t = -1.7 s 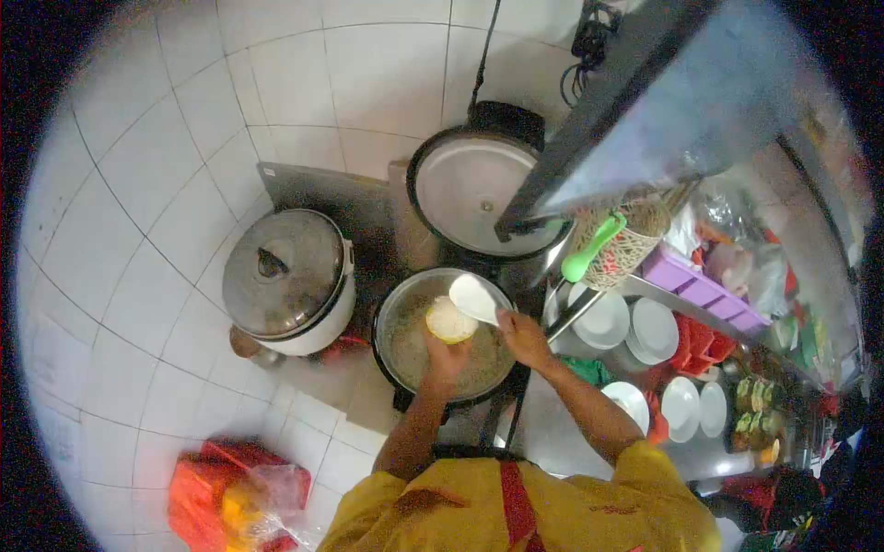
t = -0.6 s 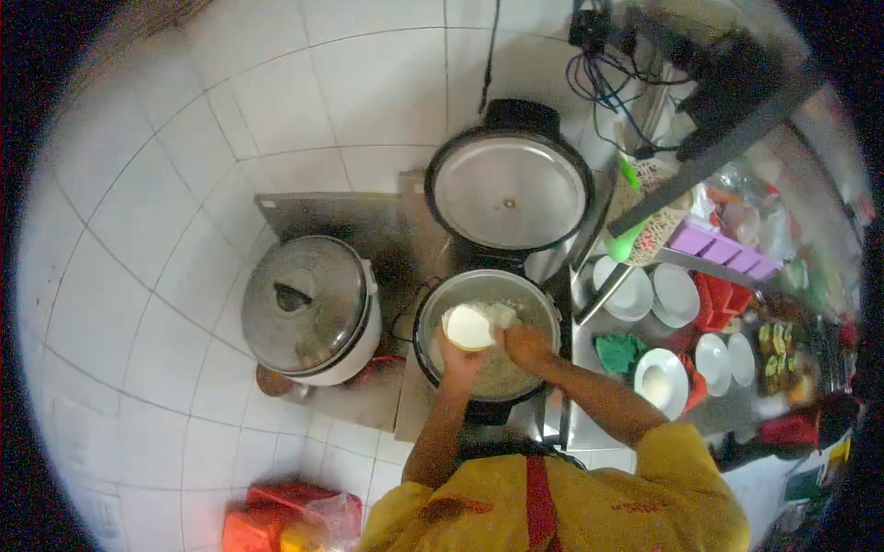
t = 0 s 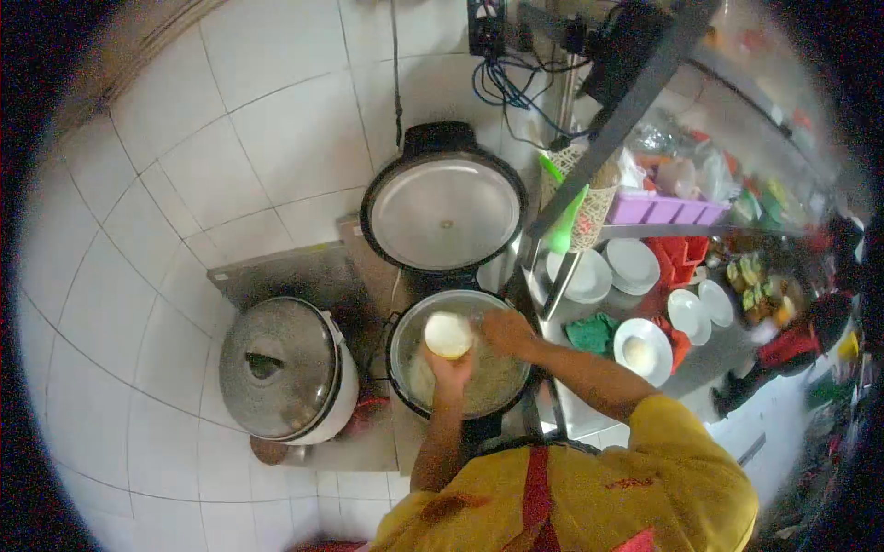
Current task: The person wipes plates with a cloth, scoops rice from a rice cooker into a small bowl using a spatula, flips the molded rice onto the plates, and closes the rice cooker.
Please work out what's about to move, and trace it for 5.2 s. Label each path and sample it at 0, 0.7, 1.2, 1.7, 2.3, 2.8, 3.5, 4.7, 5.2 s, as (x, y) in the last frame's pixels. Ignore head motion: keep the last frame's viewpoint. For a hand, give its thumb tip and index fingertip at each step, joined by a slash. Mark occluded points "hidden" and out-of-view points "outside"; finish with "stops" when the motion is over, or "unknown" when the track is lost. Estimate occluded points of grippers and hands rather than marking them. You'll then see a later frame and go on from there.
small yellow bowl: (447, 337) (578, 331) (647, 324) (698, 296) (671, 285) (651, 364) (373, 504) (345, 498) (344, 503)
white rice spatula: (453, 331) (579, 351) (724, 407) (668, 533) (685, 496) (664, 473) (466, 360) (445, 336) (476, 356)
right hand: (473, 319)/(491, 317) (603, 346)/(608, 365) (733, 415)/(721, 437) (670, 538)/(655, 551) (687, 505)/(670, 518) (670, 475)/(660, 488) (493, 367)/(489, 361) (456, 343)/(458, 340) (488, 352)/(490, 349)

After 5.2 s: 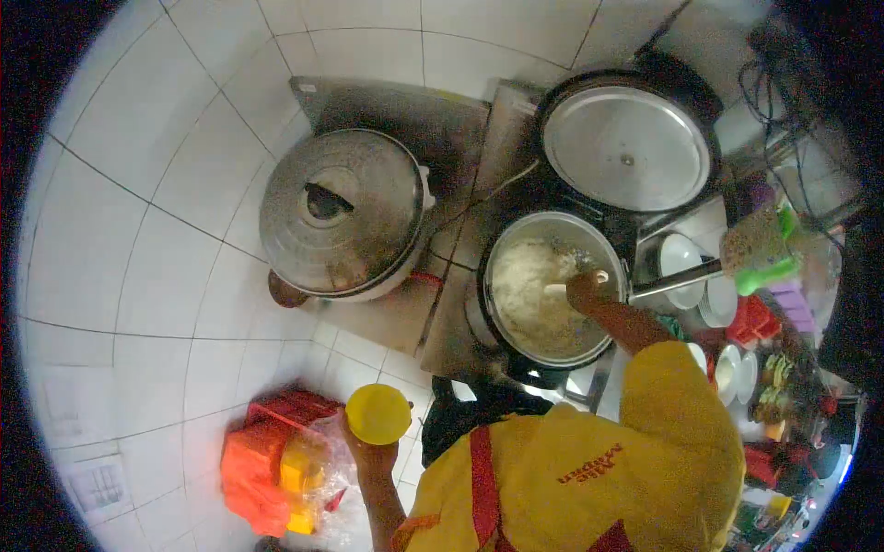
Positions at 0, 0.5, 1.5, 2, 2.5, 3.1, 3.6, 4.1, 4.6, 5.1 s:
small yellow bowl: (377, 414) (386, 421) (552, 277) (563, 279) (541, 278) (526, 263) (520, 274) (551, 277) (562, 275) (557, 281)
white rice spatula: (557, 291) (527, 312) (554, 290) (572, 274) (584, 272) (513, 303) (576, 273) (599, 281) (570, 275) (560, 267)
left hand: (332, 413)/(366, 390) (347, 420)/(380, 400) (538, 256)/(551, 269) (550, 253)/(577, 254) (528, 253)/(551, 261) (502, 238)/(532, 241) (504, 249)/(530, 251) (537, 255)/(565, 258) (546, 253)/(571, 255) (546, 258)/(570, 262)
right hand: (570, 294)/(572, 293) (539, 316)/(543, 314) (585, 316)/(587, 305) (589, 308)/(589, 314) (601, 292)/(601, 290) (525, 301)/(525, 295) (601, 293)/(598, 286) (614, 321)/(616, 303) (584, 308)/(588, 303) (582, 295)/(583, 291)

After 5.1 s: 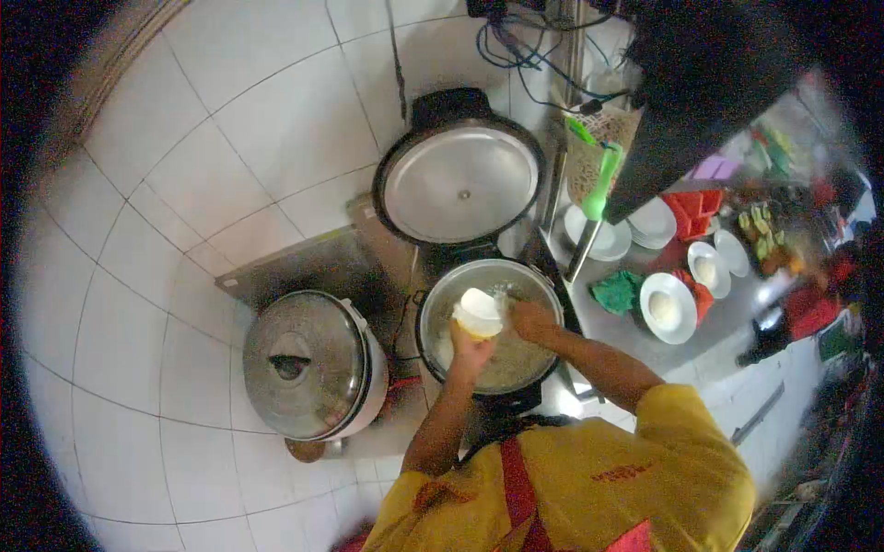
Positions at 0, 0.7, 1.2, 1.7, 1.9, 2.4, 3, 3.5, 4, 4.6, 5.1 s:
small yellow bowl: (478, 320) (478, 319) (437, 304) (532, 325) (649, 340) (739, 271) (738, 251) (744, 238) (679, 389) (486, 461) (443, 446)
white rice spatula: (482, 306) (478, 308) (580, 343) (700, 428) (738, 435) (766, 418) hidden hidden hidden (700, 166) (700, 168)
left hand: (457, 310)/(479, 299) (460, 314)/(477, 303) (433, 304)/(447, 290) (527, 325)/(540, 311) (644, 328)/(655, 319) (735, 260)/(742, 259) (744, 257)/(742, 249) (740, 224)/(743, 228) (690, 389)/(685, 379) (465, 452)/(482, 426) (449, 433)/(436, 416)
right hand: (513, 315)/(515, 311) (514, 308)/(513, 300) (603, 358)/(603, 378) (710, 443)/(689, 463) (744, 446)/(726, 466) (770, 425)/(758, 439) (788, 404)/(777, 416) (792, 390)/(781, 403) (732, 361)/(728, 367) (728, 163)/(721, 149) (717, 154)/(704, 148)

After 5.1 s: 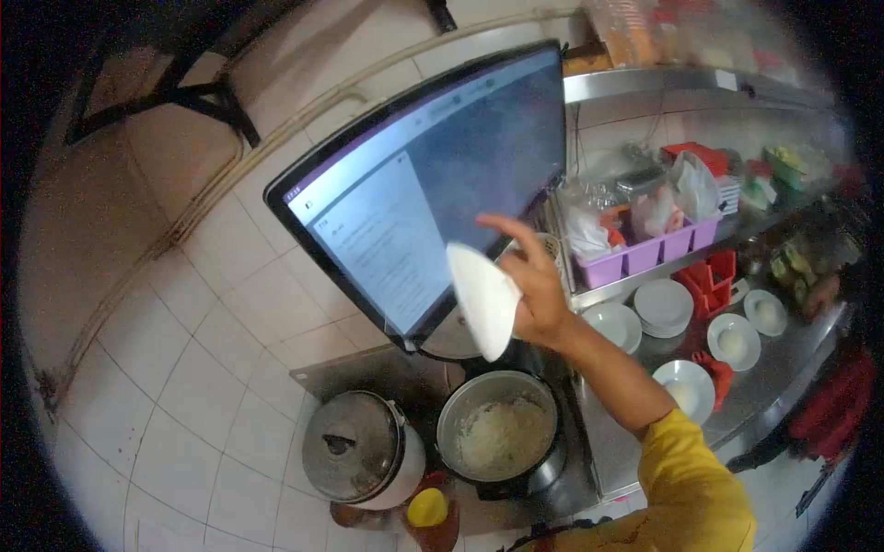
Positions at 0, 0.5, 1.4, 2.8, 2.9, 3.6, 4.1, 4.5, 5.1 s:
small yellow bowl: (427, 508) (457, 461) (530, 428) (514, 422) (504, 416) (491, 418) (496, 419) (530, 453) (520, 451)
white rice spatula: (486, 299) (565, 387) (675, 525) (638, 476) (592, 451) (491, 423) (542, 418) (594, 501) (603, 503)
left hand: (430, 497)/(428, 486) (446, 454)/(449, 443) (540, 424)/(528, 419) (504, 404)/(524, 412) (491, 404)/(512, 404) (473, 408)/(497, 406) (484, 399)/(506, 407) (539, 451)/(534, 450) (535, 439)/(535, 448)
right hand: (503, 282)/(500, 279) (573, 396)/(569, 395) (665, 545)/(660, 547) (636, 498)/(644, 501) (596, 477)/(607, 472) (498, 446)/(502, 446) (543, 442)/(552, 445) (589, 523)/(592, 527) (598, 525)/(598, 529)

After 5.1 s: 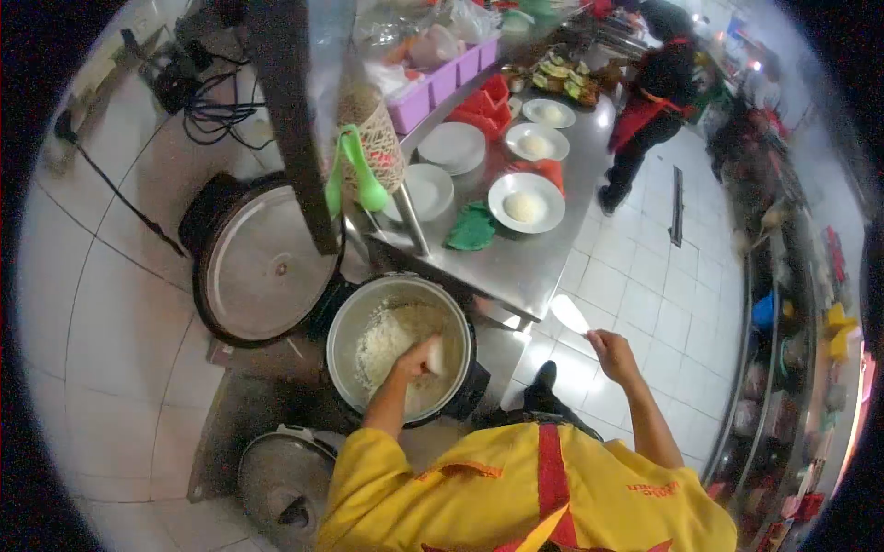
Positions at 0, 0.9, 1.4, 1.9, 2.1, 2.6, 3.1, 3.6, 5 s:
small yellow bowl: (432, 356) (400, 362) (394, 361) (400, 349) (390, 346) (393, 336) (380, 349) (384, 355) (468, 154)
white rice spatula: (572, 316) (393, 361) (392, 327) (395, 312) (389, 340) (384, 363) (412, 322) (385, 342) (607, 176)
left hand: (435, 334)/(440, 342) (377, 362)/(394, 345) (374, 359)/(392, 337) (381, 348)/(399, 330) (371, 351)/(383, 328) (398, 340)/(397, 321) (362, 350)/(372, 331) (362, 361)/(374, 339) (457, 155)/(461, 146)
right hand: (591, 333)/(589, 338) (424, 369)/(436, 360) (424, 336)/(433, 330) (419, 328)/(438, 318) (417, 342)/(436, 330) (420, 361)/(414, 351) (439, 328)/(452, 324) (414, 345)/(420, 339) (617, 184)/(618, 183)

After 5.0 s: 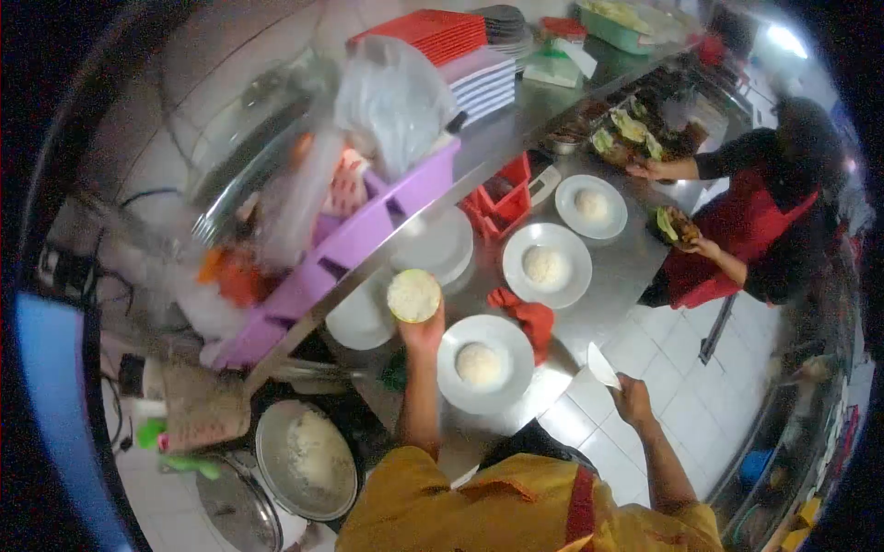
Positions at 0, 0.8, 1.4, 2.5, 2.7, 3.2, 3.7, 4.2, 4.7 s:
small yellow bowl: (414, 297) (417, 353) (421, 400) outside outside outside outside (298, 535) (288, 464)
white rice spatula: (604, 367) (605, 350) (588, 394) (345, 459) (317, 461) (320, 455) (327, 455) hidden hidden
left hand: (397, 297)/(409, 280) (440, 227)/(428, 221) (389, 401)/(409, 382) outside outside outside outside (287, 536)/(291, 527) (274, 467)/(285, 453)
right hand: (608, 387)/(612, 383) (610, 364)/(612, 360) (595, 409)/(596, 405) (323, 455)/(322, 446) (311, 456)/(313, 447) (314, 450)/(315, 441) (324, 450)/(322, 442) (345, 455)/(345, 451) (284, 489)/(274, 473)

